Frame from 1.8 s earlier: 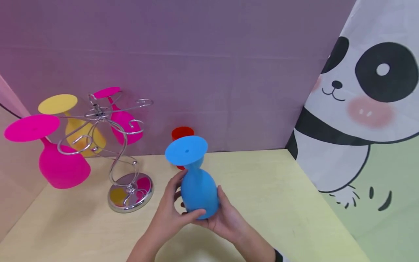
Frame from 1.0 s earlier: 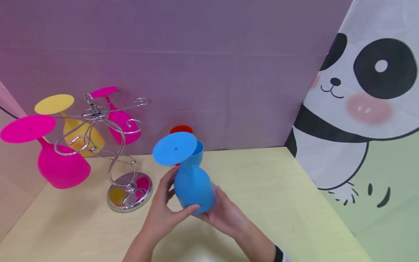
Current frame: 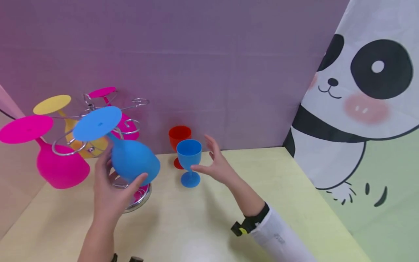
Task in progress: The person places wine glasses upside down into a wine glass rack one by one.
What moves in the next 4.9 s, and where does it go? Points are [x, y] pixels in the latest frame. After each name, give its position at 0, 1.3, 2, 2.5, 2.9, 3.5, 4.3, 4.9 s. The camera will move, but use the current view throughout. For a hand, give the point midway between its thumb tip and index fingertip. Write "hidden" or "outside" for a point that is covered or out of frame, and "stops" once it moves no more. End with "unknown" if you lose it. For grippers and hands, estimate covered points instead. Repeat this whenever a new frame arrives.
blue plastic wine glass: [126, 153] [109, 144] [98, 153] [98, 161] [95, 163] [94, 160] [92, 163] [90, 168]
left hand: [128, 158] [111, 146] [102, 155] [103, 163] [100, 167] [95, 168] [93, 169] [93, 175]
right hand: [199, 150] [186, 148] [187, 150] stops

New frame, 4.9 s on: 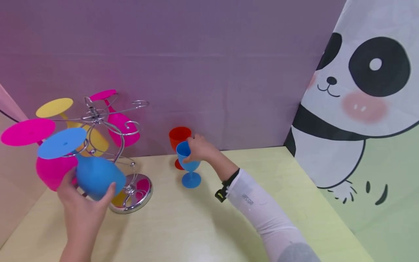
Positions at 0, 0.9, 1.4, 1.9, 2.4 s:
left hand: [95, 175] [93, 176] [58, 168] [32, 103] [73, 84]

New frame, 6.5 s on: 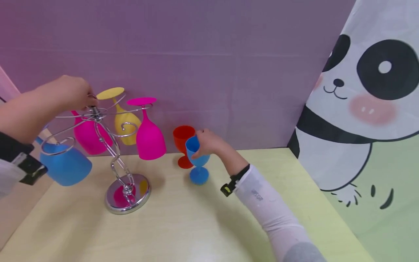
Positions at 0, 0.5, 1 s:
blue plastic wine glass: hidden [205, 148] [214, 133]

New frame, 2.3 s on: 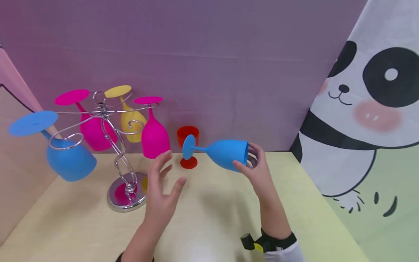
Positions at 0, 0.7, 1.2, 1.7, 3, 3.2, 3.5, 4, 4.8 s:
blue plastic wine glass: [221, 154] [212, 161] [199, 173] [193, 178] [192, 179] [192, 180] [191, 180] [180, 177] [122, 163]
left hand: [180, 164] [193, 172] [197, 176] [196, 177] [196, 178] [195, 178] [195, 179] [183, 175] [126, 163]
right hand: [242, 152] [231, 159] [219, 167] [213, 170] [212, 173] [212, 174] [210, 175] [210, 172] [213, 156]

